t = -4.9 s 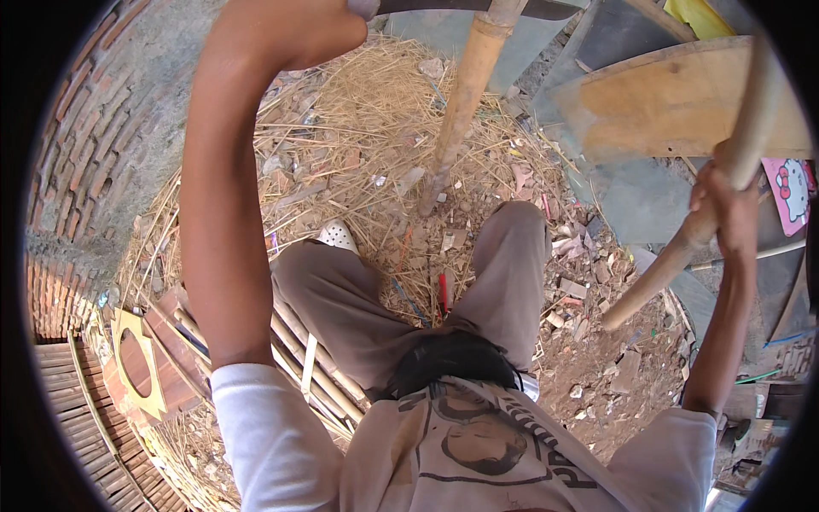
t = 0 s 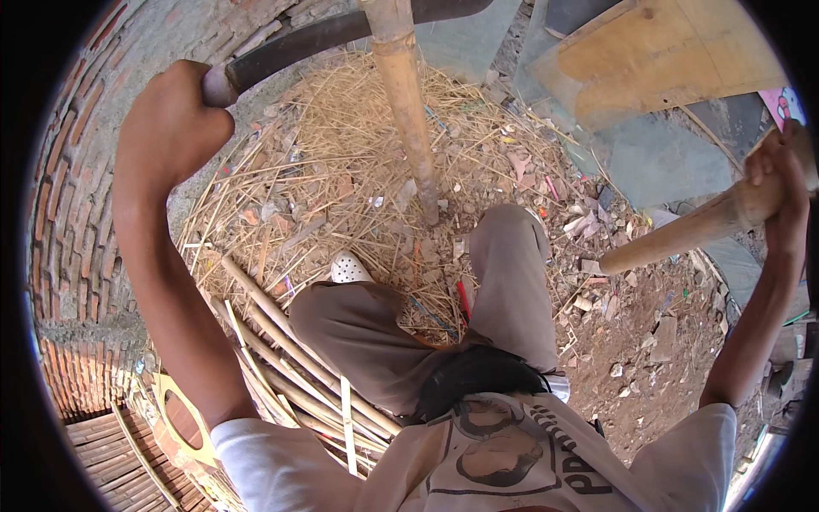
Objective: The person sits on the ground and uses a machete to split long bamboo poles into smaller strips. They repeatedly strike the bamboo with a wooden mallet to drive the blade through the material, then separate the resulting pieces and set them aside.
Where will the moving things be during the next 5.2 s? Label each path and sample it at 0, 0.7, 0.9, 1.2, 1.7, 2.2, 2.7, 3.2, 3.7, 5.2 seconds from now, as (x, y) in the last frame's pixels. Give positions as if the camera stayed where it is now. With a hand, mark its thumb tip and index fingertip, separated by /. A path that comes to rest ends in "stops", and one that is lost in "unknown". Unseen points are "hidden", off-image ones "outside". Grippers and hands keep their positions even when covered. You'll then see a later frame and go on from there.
machete with pale purple handle: (320, 36) (227, 104) (225, 113) (230, 128) (282, 51) (344, 2) (356, 1) outside (347, 10) (337, 24)
straight yellow bamboo pole: (408, 102) (337, 134) (336, 141) (347, 152) (391, 113) (447, 91) (461, 94) (452, 115) (439, 136) (426, 121)
curved pale bamboo mallet stick: (749, 205) (622, 240) (620, 272) (605, 291) (682, 267) (683, 231) (683, 216) (739, 188) (788, 349) (608, 160)
left hand: (207, 108)/(205, 87) (165, 176)/(159, 173) (162, 177)/(155, 172) (165, 171)/(157, 167) (193, 126)/(182, 123) (285, 47)/(252, 33) (274, 30)/(221, 79) (266, 59)/(245, 56) (248, 76)/(233, 71) (222, 102)/(215, 91)
right hand: (757, 155)/(757, 123) (595, 289)/(599, 284) (586, 307)/(591, 302) (585, 319)/(592, 315) (636, 262)/(638, 261) (617, 248)/(631, 245) (611, 254)/(618, 253) (678, 294)/(684, 270) (742, 375)/(763, 330) (581, 253)/(589, 250)

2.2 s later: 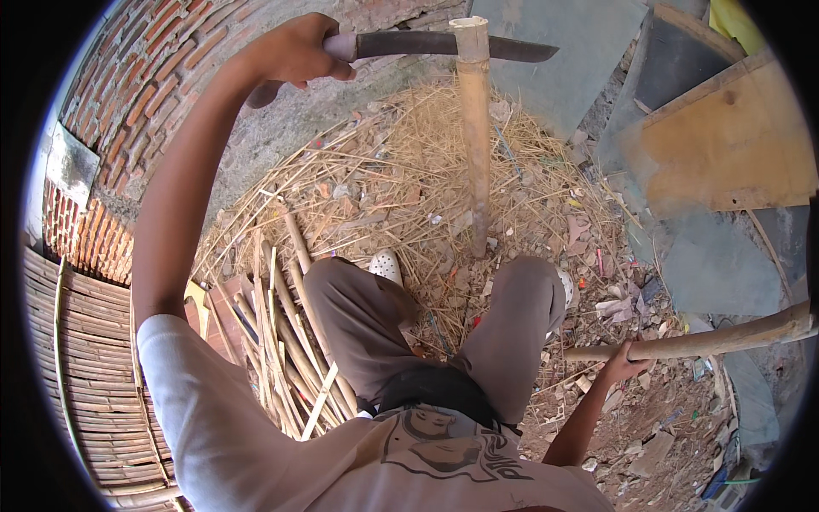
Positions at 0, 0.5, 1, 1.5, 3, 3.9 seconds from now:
machete with pale purple handle: (403, 44) (404, 47) (407, 44) (392, 55) (385, 64) (467, 93)
straight yellow bamboo pole: (476, 134) (477, 139) (464, 155) (445, 169) (436, 155) (449, 202)
curved pale bamboo mallet stick: (704, 343) (712, 328) (749, 297) hidden (601, 229) (630, 269)
left hand: (350, 72)/(333, 54) (335, 62)/(302, 83) (331, 80)/(322, 71) (317, 88)/(312, 79) (299, 100)/(298, 89) (391, 99)/(383, 92)
right hand: (632, 338)/(648, 341) (627, 344)/(635, 346) (641, 396)/(659, 373) outside/(706, 473) (550, 313)/(561, 314) (630, 315)/(653, 287)

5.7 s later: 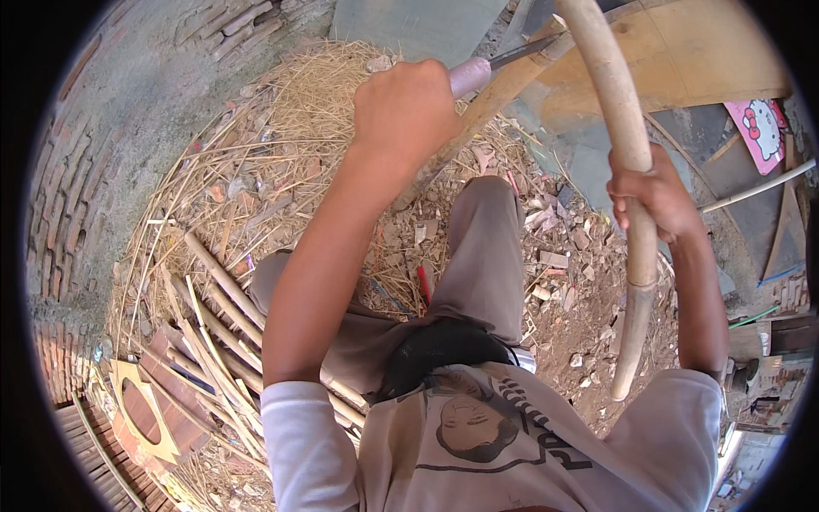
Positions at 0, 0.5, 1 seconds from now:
machete with pale purple handle: (509, 55) (470, 51) (442, 72)
straight yellow bamboo pole: (476, 115) (463, 107) (454, 93)
curved pale bamboo mallet stick: (633, 173) (621, 133) (696, 117)
left hand: (430, 109)/(427, 92) (394, 115)/(390, 99) (380, 139)/(376, 126)
right hand: (620, 172)/(622, 160) (625, 112)/(631, 113) (626, 100)/(630, 86)

